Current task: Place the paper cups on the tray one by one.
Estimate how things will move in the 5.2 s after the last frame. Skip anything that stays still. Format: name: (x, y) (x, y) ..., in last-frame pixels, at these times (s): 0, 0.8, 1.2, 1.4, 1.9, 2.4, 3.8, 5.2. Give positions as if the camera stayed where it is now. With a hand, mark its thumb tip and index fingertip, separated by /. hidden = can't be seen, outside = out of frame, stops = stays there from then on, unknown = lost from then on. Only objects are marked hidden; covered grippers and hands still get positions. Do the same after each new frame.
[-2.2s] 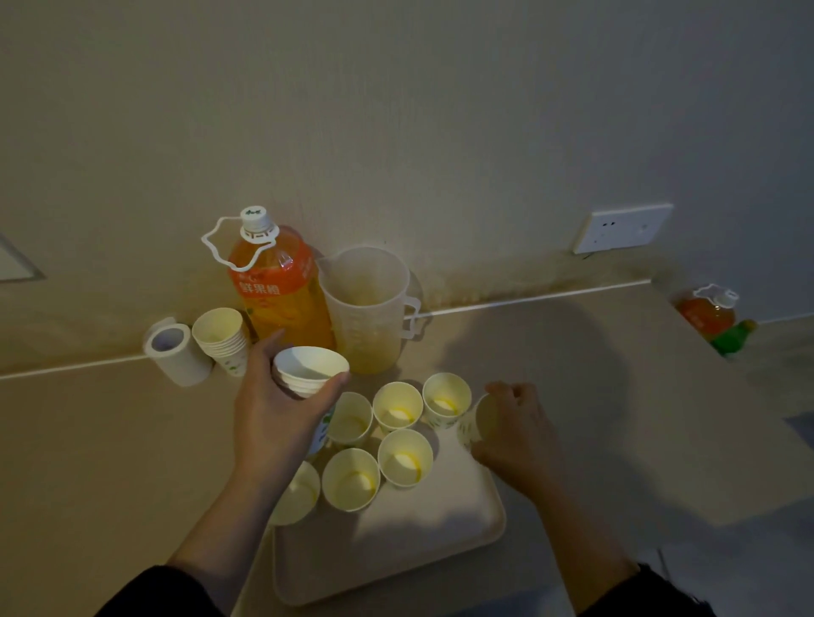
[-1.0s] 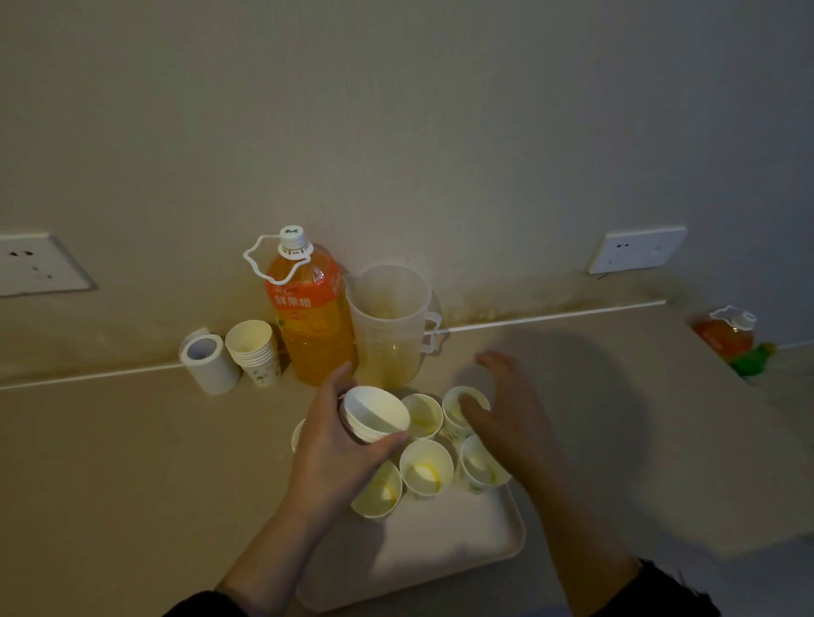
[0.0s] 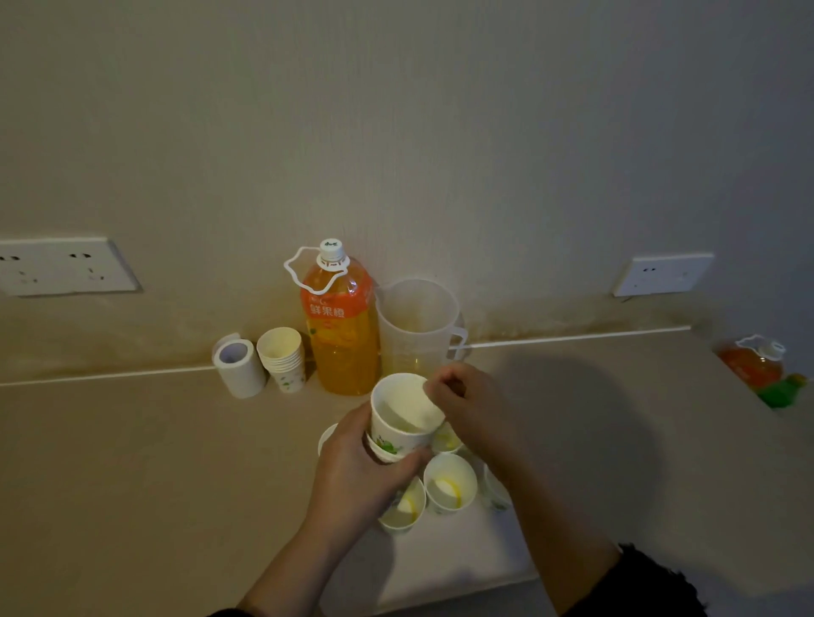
white paper cup with green leaf print: (403, 412) (539, 465) (515, 541) (488, 549) (456, 552) (449, 555) (439, 587) (439, 587)
white paper cup with green leaf print: hidden hidden hidden hidden hidden hidden (385, 543) (523, 467)
short stack of paper cups, down to one cup: (392, 452) (404, 442) (393, 468) (376, 466) (320, 484) (337, 446) (372, 542) (345, 513)
left hand: (432, 454)/(404, 403) (445, 457)/(406, 388) (434, 486)/(388, 416) (417, 484)/(361, 422) (368, 491)/(290, 450) (377, 453)/(303, 412) outside/(344, 500) (378, 560)/(328, 503)
right hand: (417, 386)/(423, 386) (518, 469)/(568, 409) (487, 554)/(527, 480) (465, 569)/(499, 486) (439, 578)/(461, 487) (431, 579)/(463, 492) outside/(394, 584) (523, 529)/(558, 463)

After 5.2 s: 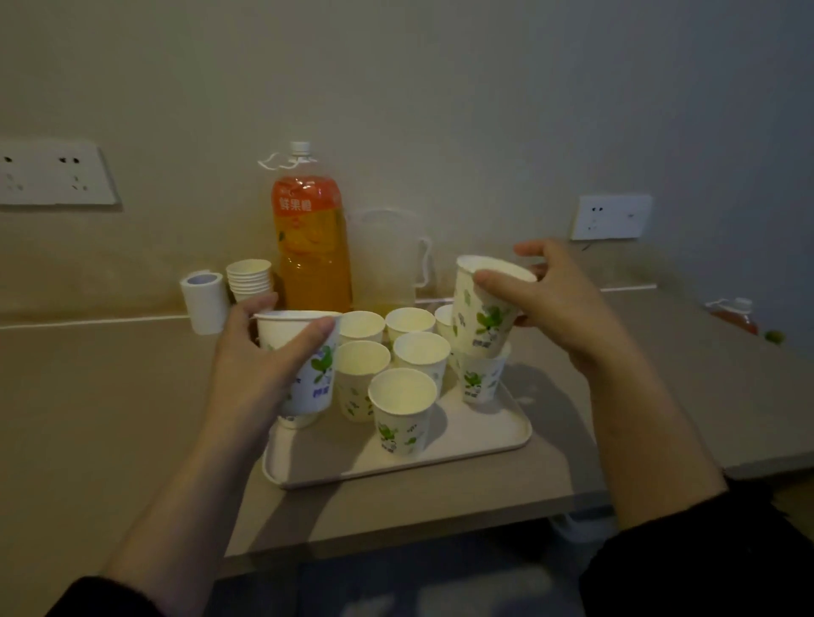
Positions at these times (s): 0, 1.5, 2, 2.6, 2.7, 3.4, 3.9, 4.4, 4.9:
white paper cup with green leaf print: (402, 411) (402, 411) (390, 408) (362, 412) (362, 413) (374, 416) stops
white paper cup with green leaf print: (487, 305) (482, 404) (504, 381) stops
short stack of paper cups, down to one cup: (300, 360) (309, 378) (306, 399) (309, 423) (308, 423) (305, 430) stops
stack of white paper cups: (251, 281) (251, 281) (251, 281) (251, 281) (251, 281) (251, 281) (256, 292) (255, 293) (230, 268)
left hand: (325, 317)/(277, 284) (328, 343)/(272, 306) (334, 386)/(282, 329) (344, 419)/(279, 346) (348, 424)/(281, 346) (274, 289)/(276, 292) (251, 269)/(241, 269) (252, 282)/(232, 279) (232, 259)/(206, 259)
right hand: (475, 273)/(509, 246) (414, 360)/(455, 301) (360, 407)/(389, 338) (319, 425)/(361, 340) (322, 426)/(361, 338) (340, 286)/(351, 288) (330, 266)/(337, 273) (328, 269)/(333, 274) (319, 251)/(324, 244)

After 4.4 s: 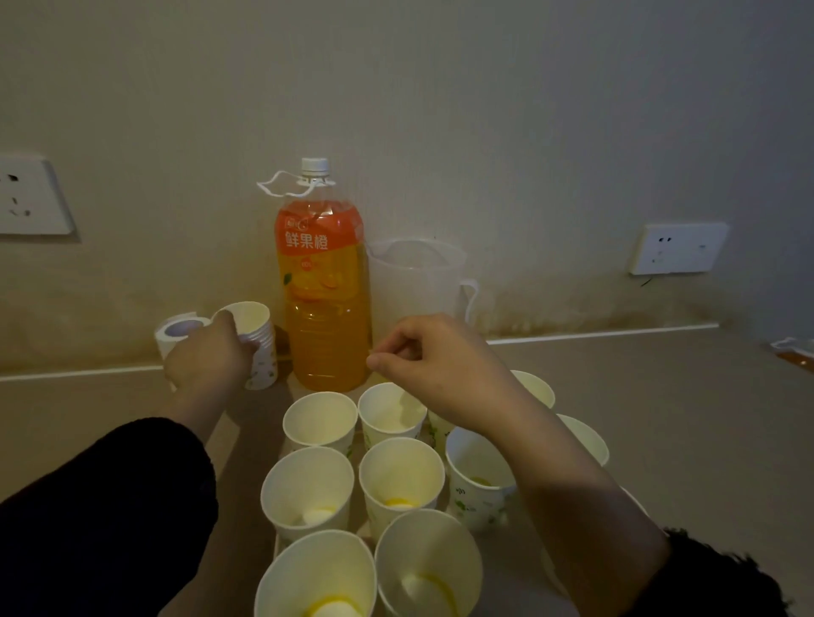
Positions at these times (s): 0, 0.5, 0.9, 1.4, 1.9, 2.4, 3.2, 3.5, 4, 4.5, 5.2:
stack of white paper cups: (252, 343) (219, 321) (247, 309) (310, 347) (299, 356) (291, 386) (263, 416) (267, 418) (275, 402) (262, 402) (229, 331)
white paper cup with green leaf print: hidden hidden hidden hidden (338, 288) (357, 291) (330, 307) (332, 308) (310, 305) (324, 295) (411, 254)
left hand: (249, 334)/(222, 330) (222, 316)/(186, 315) (248, 293)/(197, 276) (364, 323)/(279, 234) (367, 396)/(291, 251) (364, 406)/(307, 263) (355, 340)/(309, 316) (358, 338)/(312, 307) (354, 306)/(310, 313) (352, 352)/(292, 295) (255, 279)/(177, 262)
right hand: (360, 351)/(364, 354) (353, 340)/(357, 321) (264, 322)/(302, 210) (278, 297)/(307, 248) (339, 270)/(337, 272) (371, 248)/(392, 249) (334, 261)/(379, 262) (342, 263)/(383, 266) (330, 266)/(334, 301) (349, 254)/(370, 290) (426, 213)/(445, 227)

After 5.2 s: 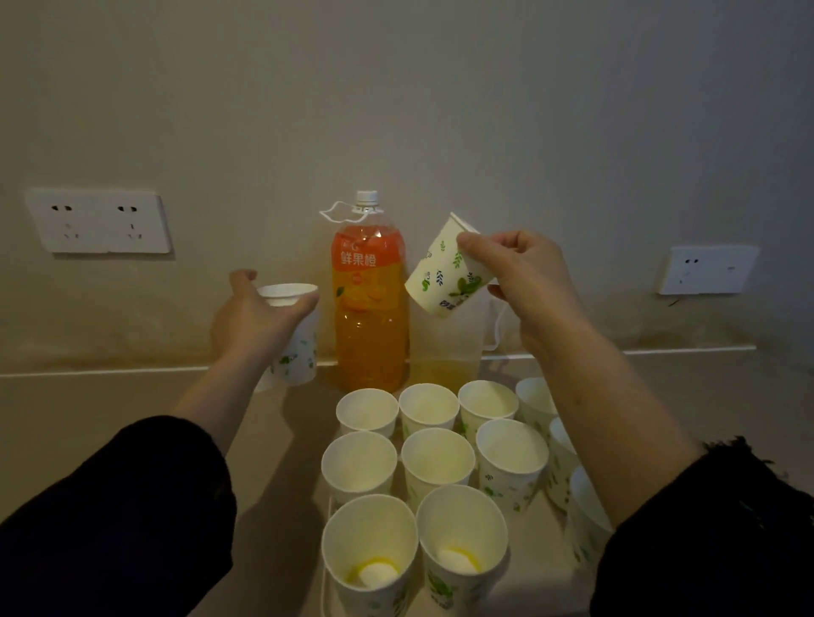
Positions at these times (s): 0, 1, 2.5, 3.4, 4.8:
white paper cup with green leaf print: (586, 519) (586, 519) (586, 519) (600, 510) (622, 529)
stack of white paper cups: (291, 333) (304, 350) stops
white paper cup with green leaf print: (449, 268) (422, 285) (544, 525) (549, 531) (556, 528)
left hand: (317, 290)/(255, 275) (327, 329)/(293, 332) (550, 571)/(500, 434) (606, 563)/(534, 430) (616, 548)/(559, 425)
right hand: (462, 236)/(477, 248) (423, 255)/(442, 247) (538, 530)/(539, 426) (613, 497)/(606, 407) (611, 509)/(609, 405)

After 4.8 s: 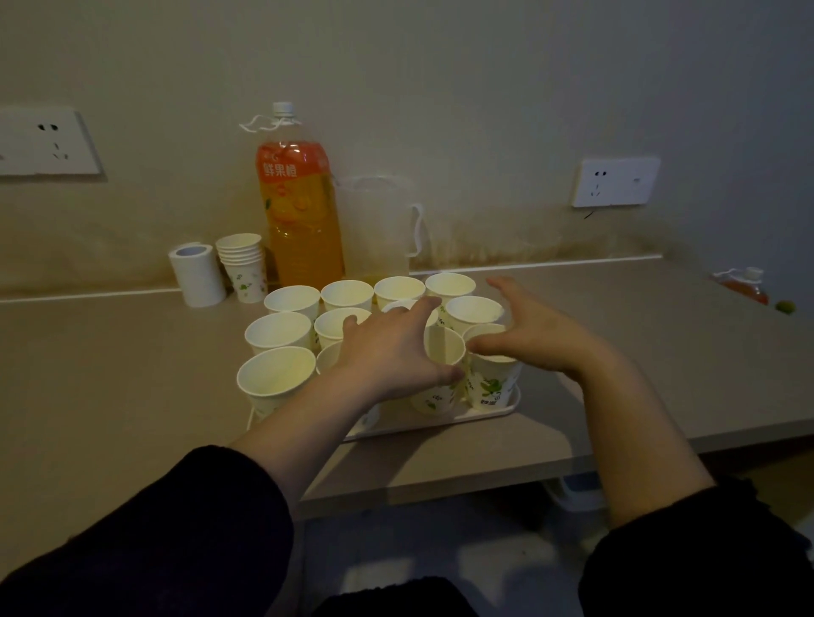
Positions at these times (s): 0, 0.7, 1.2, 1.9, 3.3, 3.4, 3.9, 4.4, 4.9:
left hand: (469, 367)/(440, 289) (358, 240)/(362, 255) (326, 144)/(336, 150) (235, 260)/(245, 261) (256, 310)/(262, 317) (255, 306)/(260, 317) (261, 298)/(263, 308) (228, 289)/(237, 304) (232, 354)/(254, 380)
right hand: (466, 340)/(478, 270) (401, 249)/(400, 251) (407, 177)/(405, 181) (386, 252)/(386, 266) (317, 305)/(326, 283) (317, 307)/(324, 285) (308, 304)/(323, 277) (404, 217)/(404, 235) (441, 232)/(439, 256)

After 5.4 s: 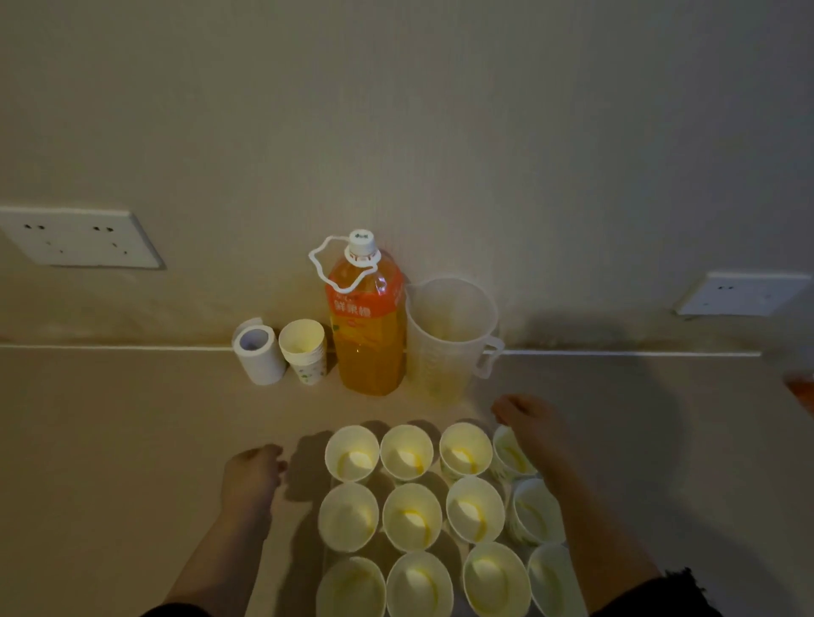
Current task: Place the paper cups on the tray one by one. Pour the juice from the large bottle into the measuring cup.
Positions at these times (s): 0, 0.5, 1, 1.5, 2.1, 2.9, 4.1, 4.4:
clear plastic measuring cup: (449, 340) (449, 340) (446, 343) (465, 346) (436, 338) stops
large orange juice bottle: (368, 319) (368, 319) (368, 319) (368, 319) (379, 321) (372, 302) stops
left hand: (278, 447)/(286, 451) (319, 300)/(324, 297) (341, 281)/(341, 261) (353, 285)/(352, 271) (372, 301)/(372, 263) (392, 314)/(366, 258) (384, 325)/(363, 263) (386, 325)/(364, 261)
right hand: (500, 398)/(492, 411) (488, 350)/(492, 354) (496, 355)/(487, 363) (520, 354)/(512, 356) (323, 214)/(366, 222) (348, 244)/(341, 226) (337, 236)/(358, 238) (364, 249)/(343, 241)

